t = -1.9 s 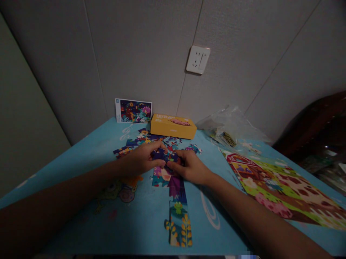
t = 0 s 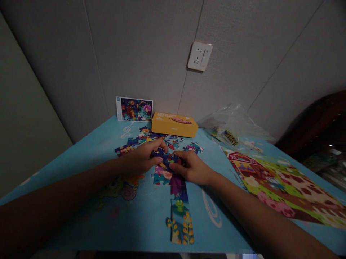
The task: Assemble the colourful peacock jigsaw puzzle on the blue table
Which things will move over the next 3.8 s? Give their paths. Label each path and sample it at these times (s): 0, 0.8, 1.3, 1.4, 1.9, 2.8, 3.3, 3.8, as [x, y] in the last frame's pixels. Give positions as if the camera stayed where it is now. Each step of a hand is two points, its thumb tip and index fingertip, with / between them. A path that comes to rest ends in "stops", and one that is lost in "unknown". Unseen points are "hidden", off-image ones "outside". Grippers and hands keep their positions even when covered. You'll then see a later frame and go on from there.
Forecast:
left hand: [161, 160]/[165, 154] [162, 159]/[166, 153] [164, 161]/[165, 155] [165, 161]/[166, 156] [164, 165]/[167, 159] [165, 166]/[165, 163] stops

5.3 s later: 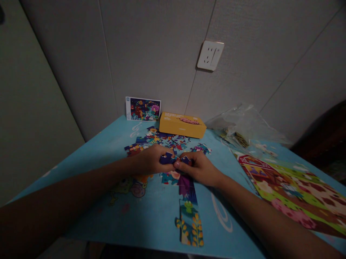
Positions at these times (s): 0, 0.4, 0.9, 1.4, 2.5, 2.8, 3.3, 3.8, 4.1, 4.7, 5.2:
dark blue puzzle piece with orange specks: [167, 158] [165, 153] [167, 156] [166, 155] [170, 154] [170, 155] [170, 155] [171, 156] [174, 158] [172, 175] [170, 180]
dark blue and red puzzle piece: [184, 160] [184, 157] [184, 160] [184, 162] hidden hidden hidden hidden hidden [187, 184] [191, 193]
left hand: [175, 167]/[167, 167] [175, 161]/[170, 161] [173, 163]/[168, 164] [174, 160]/[168, 164] [174, 157]/[174, 161] [173, 159]/[182, 152] [173, 161]/[181, 144] [172, 164]/[182, 147] [172, 164]/[181, 148] [173, 167]/[176, 167] [172, 166]/[171, 173]
right hand: [176, 164]/[182, 171] [177, 160]/[186, 170] [175, 165]/[181, 172] [175, 166]/[178, 171] [180, 152]/[182, 159] [182, 150]/[183, 157] [181, 153]/[183, 158] [181, 154]/[178, 155] [183, 154]/[183, 160] [181, 168]/[182, 173] [177, 196]/[174, 179]

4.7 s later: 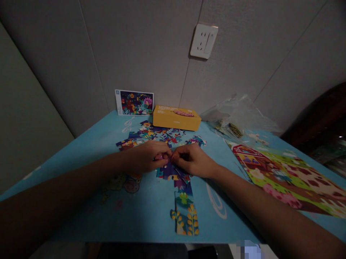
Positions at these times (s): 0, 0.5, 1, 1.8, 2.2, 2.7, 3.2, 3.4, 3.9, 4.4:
dark blue puzzle piece with orange specks: [167, 168] [164, 173] [162, 169] [165, 169] [165, 168] hidden hidden hidden [174, 157] [172, 153]
dark blue and red puzzle piece: [182, 176] [187, 184] stops
left hand: [167, 160]/[170, 160] [166, 159]/[165, 166] [165, 156]/[165, 164] [165, 157]/[164, 164] [165, 157]/[165, 163] [163, 156]/[164, 162] [166, 160]/[171, 160] [167, 162]/[167, 162] [167, 163]/[170, 156] [169, 156]/[162, 158]
right hand: [175, 161]/[176, 165] [172, 189]/[169, 172] [169, 184]/[168, 173] [168, 179]/[166, 169] [172, 177]/[164, 169] [175, 169]/[166, 167] [173, 175]/[163, 176] [174, 165]/[168, 164] [171, 163]/[173, 154] [175, 147]/[179, 155]

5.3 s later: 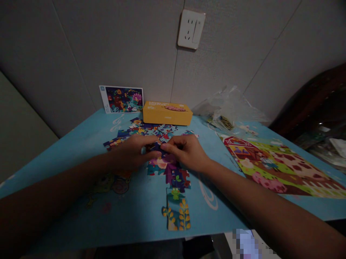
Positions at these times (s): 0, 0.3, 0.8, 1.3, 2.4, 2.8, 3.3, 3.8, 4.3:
left hand: [161, 153]/[158, 150] [159, 147]/[153, 153] [158, 149]/[163, 145] [157, 144]/[161, 142] [159, 154]/[162, 148] [159, 154]/[162, 151] [160, 155]/[162, 150] [160, 155]/[157, 156] [159, 154]/[157, 155]
right hand: [162, 145]/[169, 154] [160, 152]/[172, 160] [163, 142]/[173, 153] [160, 154]/[170, 159] [160, 160]/[167, 165] stops

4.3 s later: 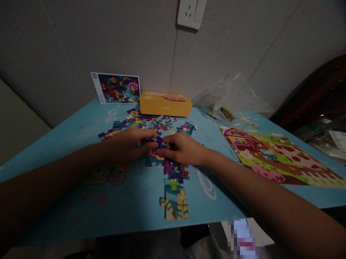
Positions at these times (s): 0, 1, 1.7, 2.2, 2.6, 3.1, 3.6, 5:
dark blue puzzle piece with orange specks: [157, 143] [156, 133] [159, 133] [178, 108] [164, 128] [159, 140] [171, 164] [158, 146]
dark blue and red puzzle piece: [178, 171] [178, 171] [178, 171] [178, 171] [178, 171] [178, 171] [187, 172] [193, 172]
left hand: [156, 145]/[154, 146] [152, 136]/[160, 127] [158, 144]/[161, 126] [152, 132]/[154, 126] [153, 161]/[155, 140] [152, 165]/[156, 139] [152, 166]/[158, 140] [155, 159]/[159, 140]
right hand: [157, 153]/[164, 155] [160, 138]/[168, 144] [163, 128]/[171, 138] [181, 111]/[185, 113] [169, 126]/[173, 132] [165, 140]/[165, 137] [170, 158]/[171, 155] [158, 138]/[163, 142]

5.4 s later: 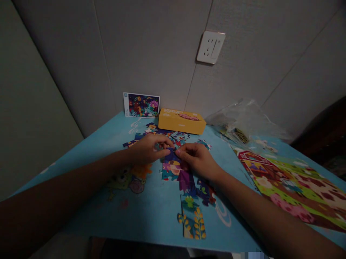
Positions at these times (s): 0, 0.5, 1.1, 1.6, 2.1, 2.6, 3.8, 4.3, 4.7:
dark blue puzzle piece with orange specks: [171, 155] [144, 118] [153, 133] hidden hidden hidden hidden hidden hidden
pink and teal puzzle piece: hidden hidden hidden hidden hidden hidden [176, 147] [177, 150] [171, 154]
left hand: [169, 152]/[172, 150] [144, 119]/[143, 118] [149, 127]/[153, 127] [157, 145]/[158, 135] [155, 143]/[159, 137] [157, 144]/[160, 137] [169, 147]/[168, 152] [171, 154]/[171, 153] [171, 156]/[175, 146]
right hand: [175, 151]/[179, 160] [178, 149]/[181, 158] [193, 145]/[192, 141] [193, 146]/[196, 139] [196, 145]/[205, 142] [200, 143]/[205, 143] [179, 143]/[180, 145] [180, 144]/[180, 144] [173, 154]/[173, 154]

